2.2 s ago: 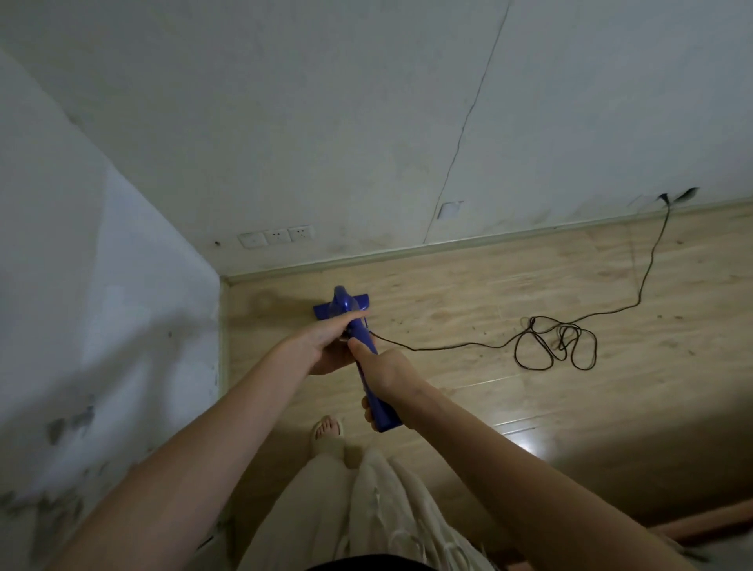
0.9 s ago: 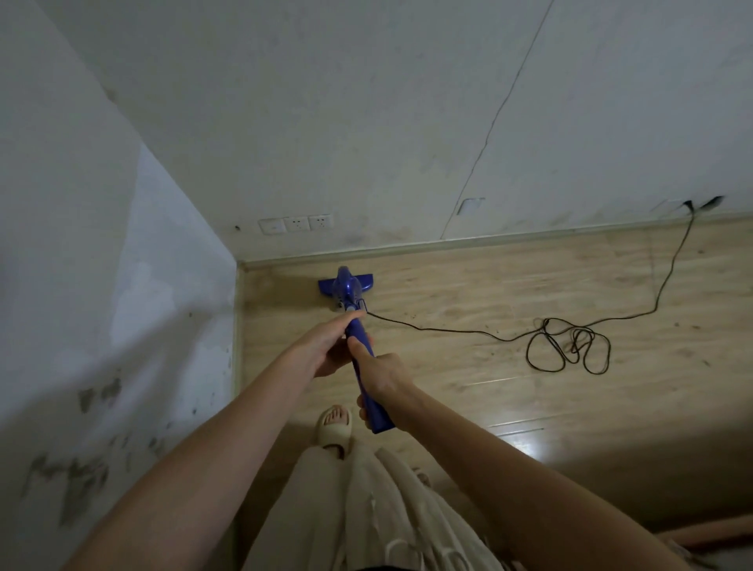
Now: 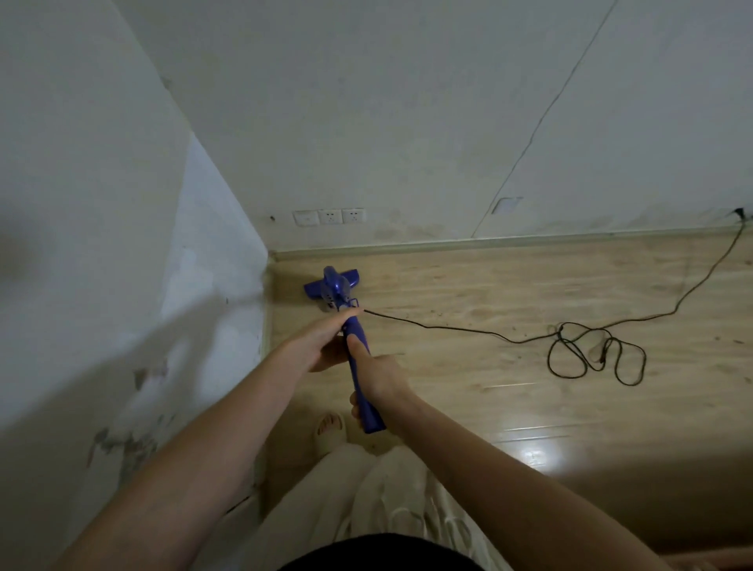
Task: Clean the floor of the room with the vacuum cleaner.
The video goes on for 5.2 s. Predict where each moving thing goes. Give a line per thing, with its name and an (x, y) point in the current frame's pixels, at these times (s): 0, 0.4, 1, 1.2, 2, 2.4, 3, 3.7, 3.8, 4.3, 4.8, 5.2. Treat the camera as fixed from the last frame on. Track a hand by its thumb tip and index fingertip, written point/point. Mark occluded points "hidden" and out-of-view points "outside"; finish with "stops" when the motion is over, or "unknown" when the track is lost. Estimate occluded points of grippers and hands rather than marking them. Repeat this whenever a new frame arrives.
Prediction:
blue corded stick vacuum cleaner: (352, 326) (292, 287) (306, 293) (304, 288) (299, 284) (285, 286) (275, 292) (317, 377) (319, 365) (258, 326) (227, 296) (222, 285)
left hand: (371, 310)/(364, 331) (312, 273)/(308, 291) (327, 284)/(323, 304) (326, 279)/(320, 294) (321, 277)/(318, 290) (308, 277)/(307, 296) (299, 281)/(299, 301) (338, 355)/(342, 375) (339, 345)/(343, 363) (282, 311)/(277, 329) (251, 285)/(252, 305) (246, 275)/(243, 295)
right hand: (352, 336)/(354, 373) (281, 291)/(275, 329) (296, 299)/(291, 335) (295, 293)/(288, 331) (289, 291)/(289, 329) (273, 293)/(277, 325) (259, 301)/(264, 333) (317, 394)/(341, 431) (318, 380)/(342, 417) (247, 339)/(252, 373) (210, 304)/(213, 334) (202, 291)/(206, 321)

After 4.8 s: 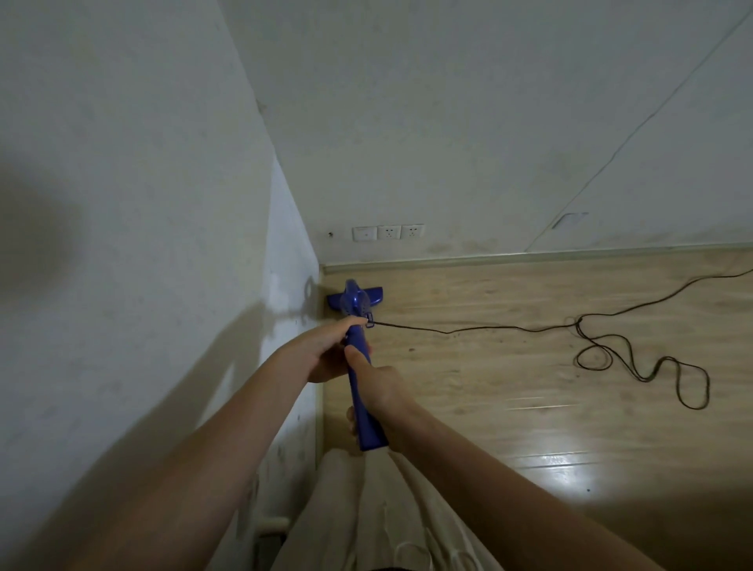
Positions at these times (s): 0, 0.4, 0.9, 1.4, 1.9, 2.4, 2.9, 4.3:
blue corded stick vacuum cleaner: (355, 337) (349, 324) (348, 321) (338, 316) (363, 313) (435, 279) (540, 244) (715, 165)
left hand: (373, 323)/(370, 342) (366, 312)/(361, 332) (365, 308)/(361, 326) (357, 305)/(354, 323) (379, 303)/(377, 318) (438, 271)/(447, 284) (534, 235)/(537, 241) (697, 162)/(698, 168)
right hand: (351, 349)/(354, 380) (341, 335)/(338, 364) (340, 330)/(337, 362) (333, 325)/(330, 354) (361, 322)/(365, 359) (447, 284)/(473, 316) (567, 240)/(600, 255) (751, 157)/outside

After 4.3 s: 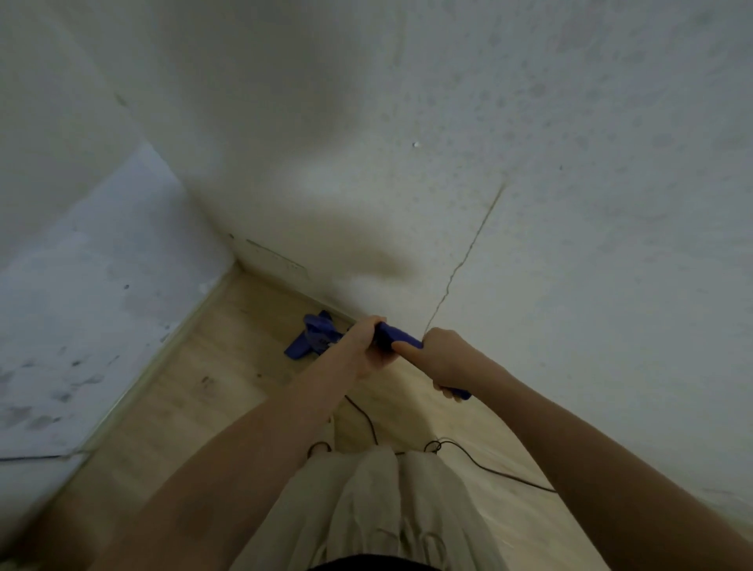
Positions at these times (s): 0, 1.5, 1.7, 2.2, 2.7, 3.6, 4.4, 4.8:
blue corded stick vacuum cleaner: (382, 334) (246, 236) (245, 237) (228, 230) (232, 238) (314, 298) (260, 274) (227, 265)
left hand: (387, 322)/(394, 331) (252, 230)/(262, 239) (251, 230)/(259, 240) (237, 226)/(246, 233) (239, 233)/(250, 245) (320, 286)/(326, 296) (264, 259)/(273, 274) (231, 248)/(245, 265)
right hand: (396, 344)/(426, 367) (249, 235)/(275, 248) (247, 237)/(273, 250) (230, 229)/(256, 243) (234, 238)/(259, 253) (332, 312)/(351, 314) (264, 279)/(295, 285) (231, 270)/(261, 277)

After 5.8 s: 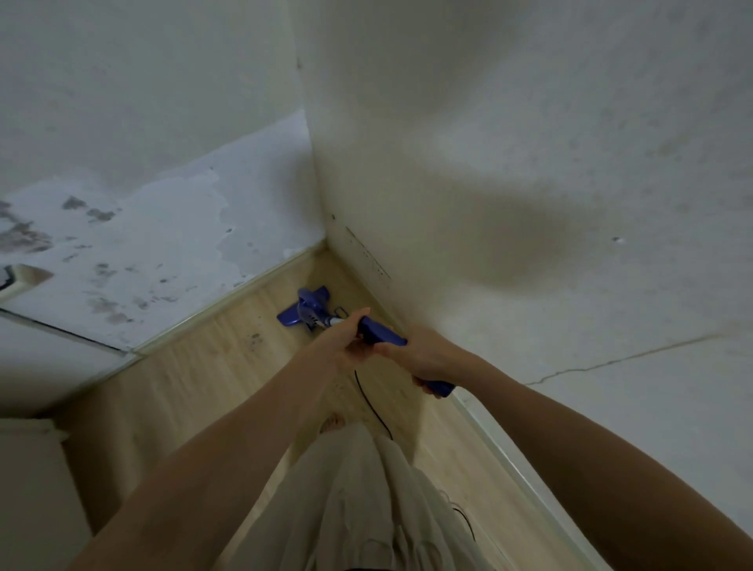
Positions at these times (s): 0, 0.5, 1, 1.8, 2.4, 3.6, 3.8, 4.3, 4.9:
blue corded stick vacuum cleaner: (367, 327) (401, 353) (325, 304) (299, 269) (348, 329) (301, 343) (271, 319) (265, 310) (260, 340)
left hand: (377, 311)/(379, 328) (410, 336)/(411, 352) (333, 287)/(337, 302) (314, 259)/(318, 274) (360, 317)/(359, 330) (308, 325)/(316, 335) (281, 303)/(286, 315) (281, 298)/(282, 309) (277, 327)/(276, 337)
right hand: (374, 343)/(400, 362) (413, 370)/(443, 390) (324, 320)/(346, 332) (298, 281)/(321, 293) (359, 347)/(383, 360) (298, 363)/(324, 388) (267, 339)/(289, 358) (260, 328)/(284, 347) (258, 366)/(280, 375)

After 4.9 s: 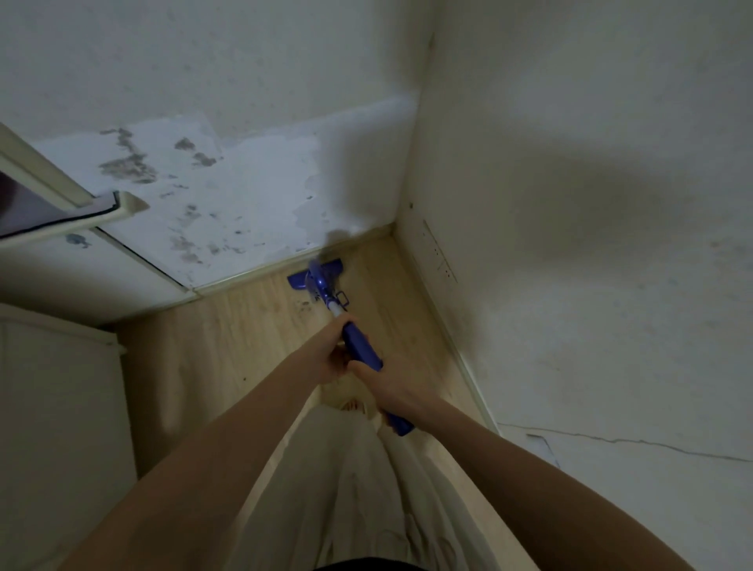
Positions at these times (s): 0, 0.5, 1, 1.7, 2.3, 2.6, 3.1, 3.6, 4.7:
blue corded stick vacuum cleaner: (351, 332) (380, 420) (332, 364) (303, 309) (300, 287) (298, 288) (353, 377) (396, 394) (215, 310)
left hand: (366, 321)/(363, 330) (393, 403)/(388, 410) (346, 347)/(345, 357) (320, 295)/(319, 307) (318, 280)/(319, 293) (316, 281)/(316, 295) (368, 362)/(370, 375) (405, 377)/(406, 393) (241, 302)/(249, 316)
right hand: (350, 362)/(367, 375) (388, 470)/(405, 487) (327, 397)/(346, 420) (293, 330)/(311, 355) (289, 305)/(308, 332) (289, 307)/(309, 331) (354, 410)/(377, 434) (409, 419)/(445, 440) (194, 328)/(218, 353)

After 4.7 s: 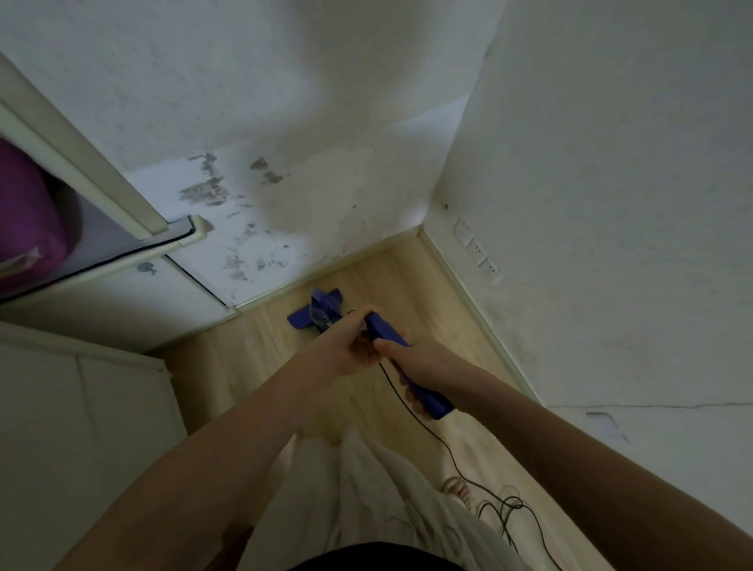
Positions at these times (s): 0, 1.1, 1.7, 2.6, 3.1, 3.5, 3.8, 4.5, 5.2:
blue corded stick vacuum cleaner: (374, 323) (446, 420) (379, 377) (418, 393) (334, 373) (325, 389) (356, 423) (413, 432) (276, 406)
left hand: (388, 313)/(391, 326) (449, 402)/(451, 417) (385, 360)/(385, 374) (421, 375)/(424, 391) (343, 349)/(346, 364) (339, 363)/(338, 379) (369, 398)/(369, 415) (416, 411)/(424, 424) (301, 385)/(298, 399)
right hand: (377, 340)/(395, 362) (460, 450)/(488, 478) (384, 404)/(401, 425) (433, 416)/(467, 436) (331, 399)/(348, 425) (319, 420)/(336, 444) (359, 460)/(377, 481) (431, 460)/(462, 478) (266, 436)/(280, 468)

